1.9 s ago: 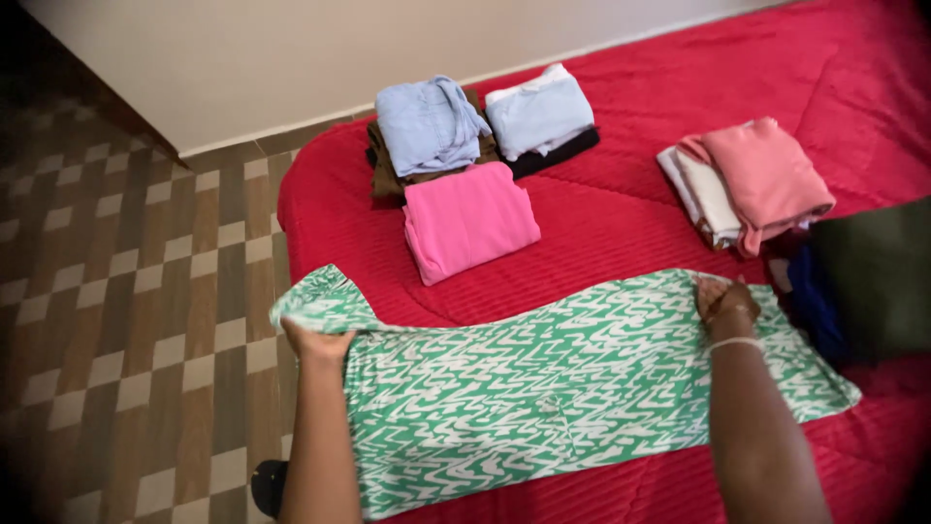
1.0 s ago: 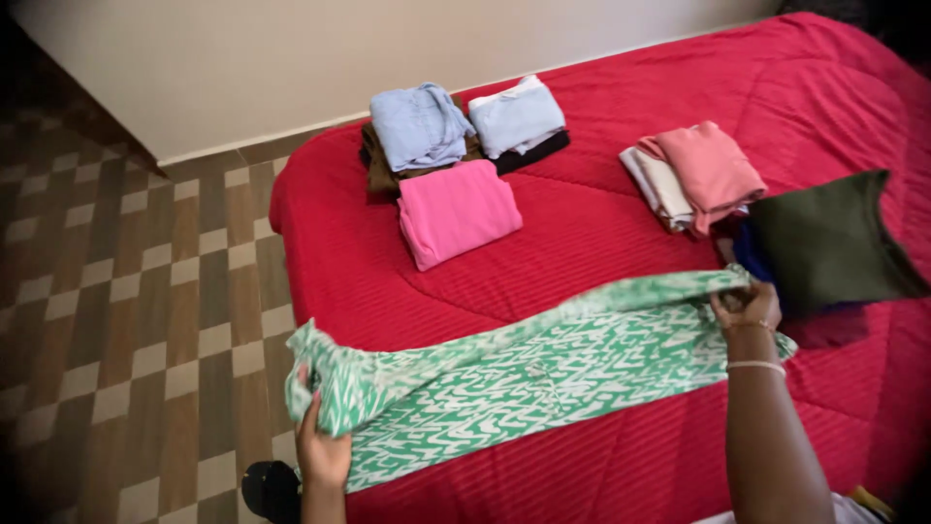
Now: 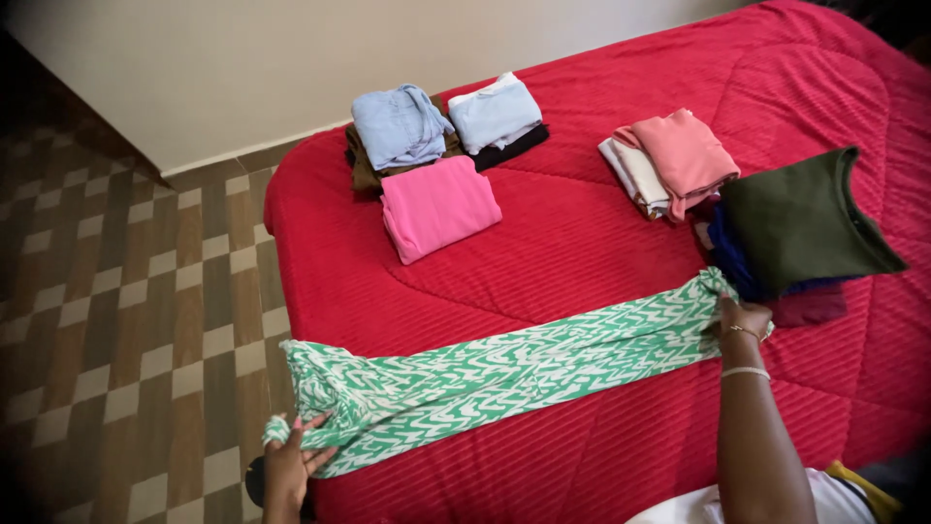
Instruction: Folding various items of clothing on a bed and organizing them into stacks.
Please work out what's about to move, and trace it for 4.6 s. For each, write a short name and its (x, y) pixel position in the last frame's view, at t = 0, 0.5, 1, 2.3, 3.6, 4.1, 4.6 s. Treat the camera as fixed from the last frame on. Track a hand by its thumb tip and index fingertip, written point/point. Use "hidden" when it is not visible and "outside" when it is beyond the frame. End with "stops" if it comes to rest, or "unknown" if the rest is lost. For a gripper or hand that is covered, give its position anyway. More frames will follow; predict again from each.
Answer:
green and white patterned dress: (509, 376) (513, 374) (518, 374) (521, 371) (536, 367) (553, 353) (555, 350)
left hand: (294, 417)/(292, 413) (455, 371)/(453, 373) (569, 365)/(564, 341) (636, 336)/(623, 322) (649, 322)/(663, 311) (657, 288)/(683, 284) (674, 285)/(697, 287)
right hand: (722, 292)/(731, 309) (718, 315)/(731, 304) (745, 303)/(737, 309) (752, 311)/(771, 315) (757, 321)/(760, 310) (753, 307)/(767, 306) (730, 314)/(750, 307)

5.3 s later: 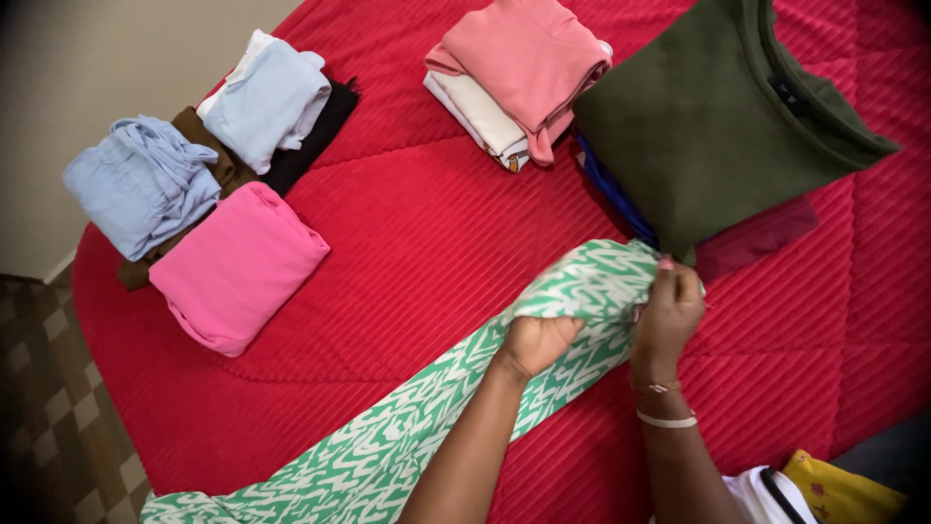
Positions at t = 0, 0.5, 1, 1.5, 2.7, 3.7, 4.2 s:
left hand: (556, 284)/(586, 269) (546, 273)/(580, 257) (523, 259)/(570, 250) (559, 262)/(567, 265) (554, 343)/(562, 321) (485, 330)/(514, 324) (488, 327)/(506, 321)
right hand: (665, 266)/(659, 268) (594, 295)/(593, 337) (602, 277)/(601, 279) (646, 264)/(613, 258) (619, 272)/(620, 240) (628, 275)/(644, 242) (634, 278)/(649, 240)

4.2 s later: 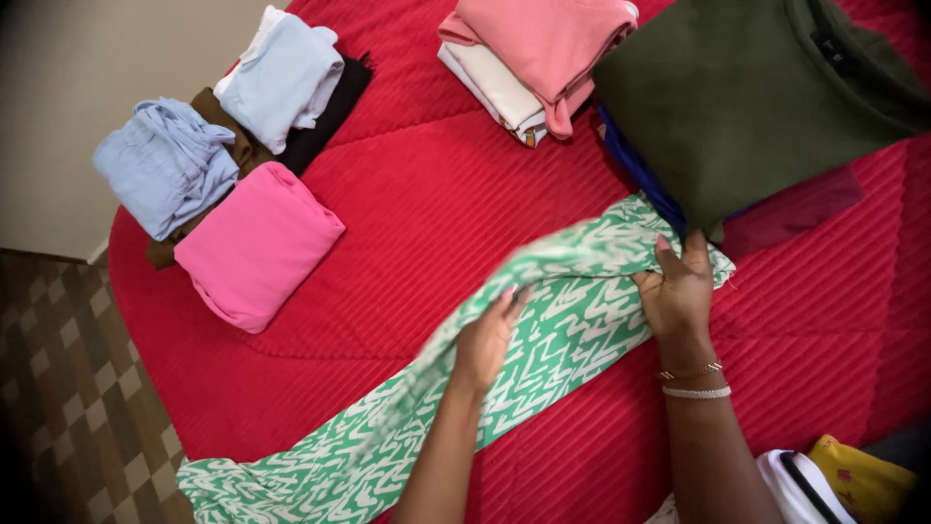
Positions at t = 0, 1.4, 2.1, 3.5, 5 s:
green and white patterned dress: (436, 381) (448, 381) (457, 375) (456, 388) (442, 398)
left hand: (506, 298)/(526, 293) (520, 339)/(559, 343) (655, 273)/(649, 265) (395, 417)/(391, 401) (506, 369)/(507, 362)
right hand: (660, 249)/(679, 209) (707, 232)/(744, 227) (781, 262)/(766, 251) (563, 267)/(564, 245) (537, 332)/(527, 326)

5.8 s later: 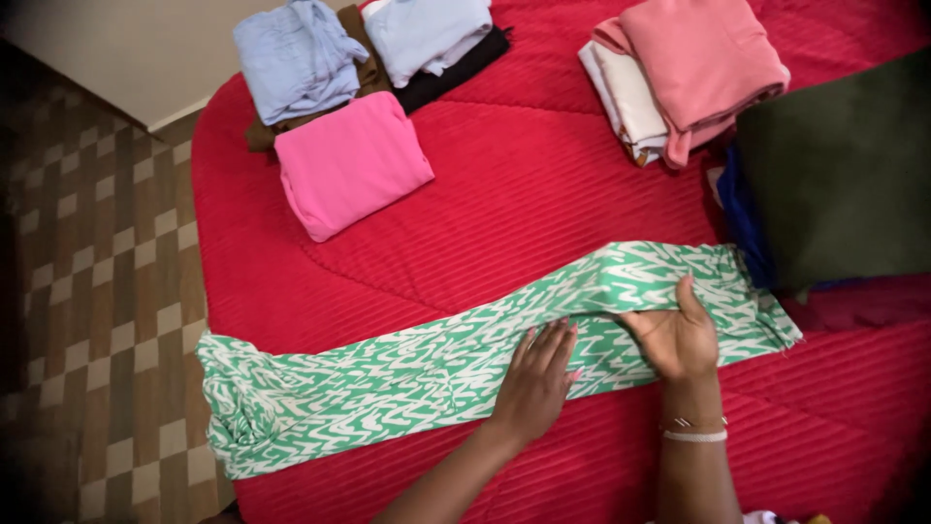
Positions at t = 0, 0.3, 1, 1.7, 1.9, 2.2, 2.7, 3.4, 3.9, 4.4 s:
green and white patterned dress: (487, 364) (494, 346) (497, 351) (485, 355) (486, 352) (484, 350) (470, 335) (472, 341) (491, 345) (474, 340)
left hand: (576, 370)/(570, 328) (533, 359)/(508, 335) (378, 330)/(397, 317) (393, 379)/(407, 378) (389, 378)/(407, 380) (437, 332)/(434, 332) (701, 244)/(687, 242) (712, 229)/(708, 218) (419, 274)/(422, 284) (332, 342)/(325, 339)
right hand: (688, 272)/(637, 257) (693, 270)/(645, 254) (682, 269)/(645, 259) (747, 290)/(757, 290) (773, 301)/(787, 304) (781, 311)/(803, 309) (805, 313)/(809, 299) (694, 258)/(719, 240) (658, 266)/(716, 250) (597, 263)/(632, 231)

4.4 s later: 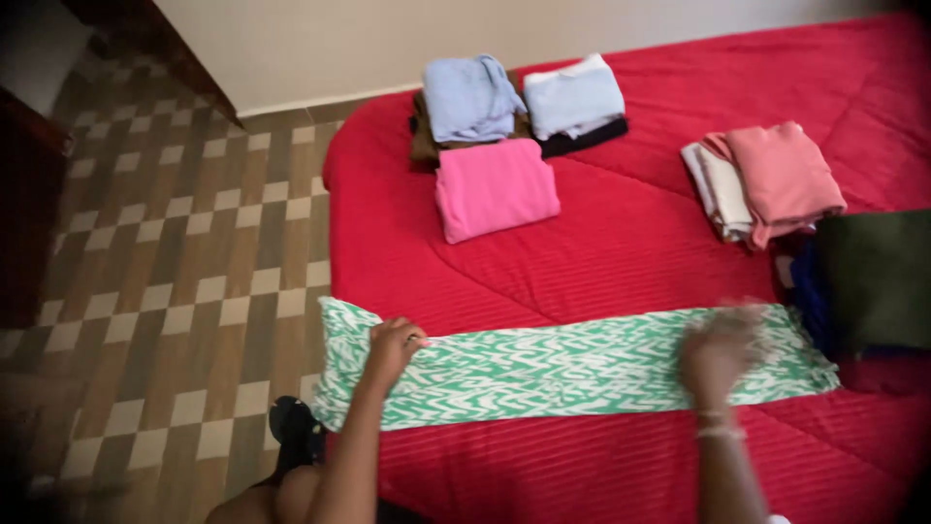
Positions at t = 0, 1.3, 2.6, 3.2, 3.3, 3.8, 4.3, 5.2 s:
green and white patterned dress: (560, 368) (590, 363) (590, 369) (592, 361) (590, 363) (601, 365) (584, 355) (583, 357)
left hand: (431, 340)/(423, 336) (378, 323)/(366, 331) (363, 309)/(374, 309) (364, 325)/(388, 314) (368, 309)/(392, 303) (321, 332)/(361, 326) (398, 359)/(387, 338) (319, 410)/(311, 395)
right hand: (683, 325)/(720, 305) (368, 410)/(360, 390) (409, 332)/(418, 327) (381, 374)/(367, 339) (390, 379)/(374, 345) (379, 408)/(374, 369) (432, 338)/(427, 314) (376, 466)/(376, 405)

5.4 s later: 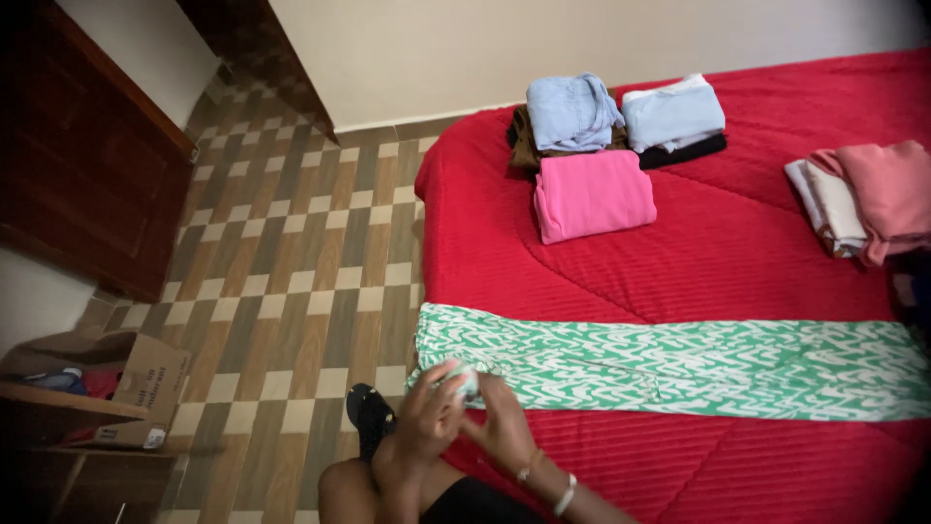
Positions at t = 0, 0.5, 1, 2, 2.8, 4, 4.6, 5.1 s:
green and white patterned dress: (655, 367) (665, 370) (674, 373) (664, 373) (656, 373) (664, 374) (656, 376) (632, 373)
left hand: (449, 392)/(453, 373) (468, 398)/(461, 382) (475, 351)/(468, 351) (433, 354)/(436, 355) (445, 345)/(441, 345) (423, 355)/(428, 352) (432, 365)/(423, 358) (571, 402)/(551, 346)
right hand: (458, 417)/(474, 372) (606, 366)/(581, 352) (656, 364)/(637, 360) (674, 376)/(669, 390) (679, 337)/(682, 348) (499, 402)/(506, 390) (511, 403)/(520, 397) (616, 404)/(641, 359)

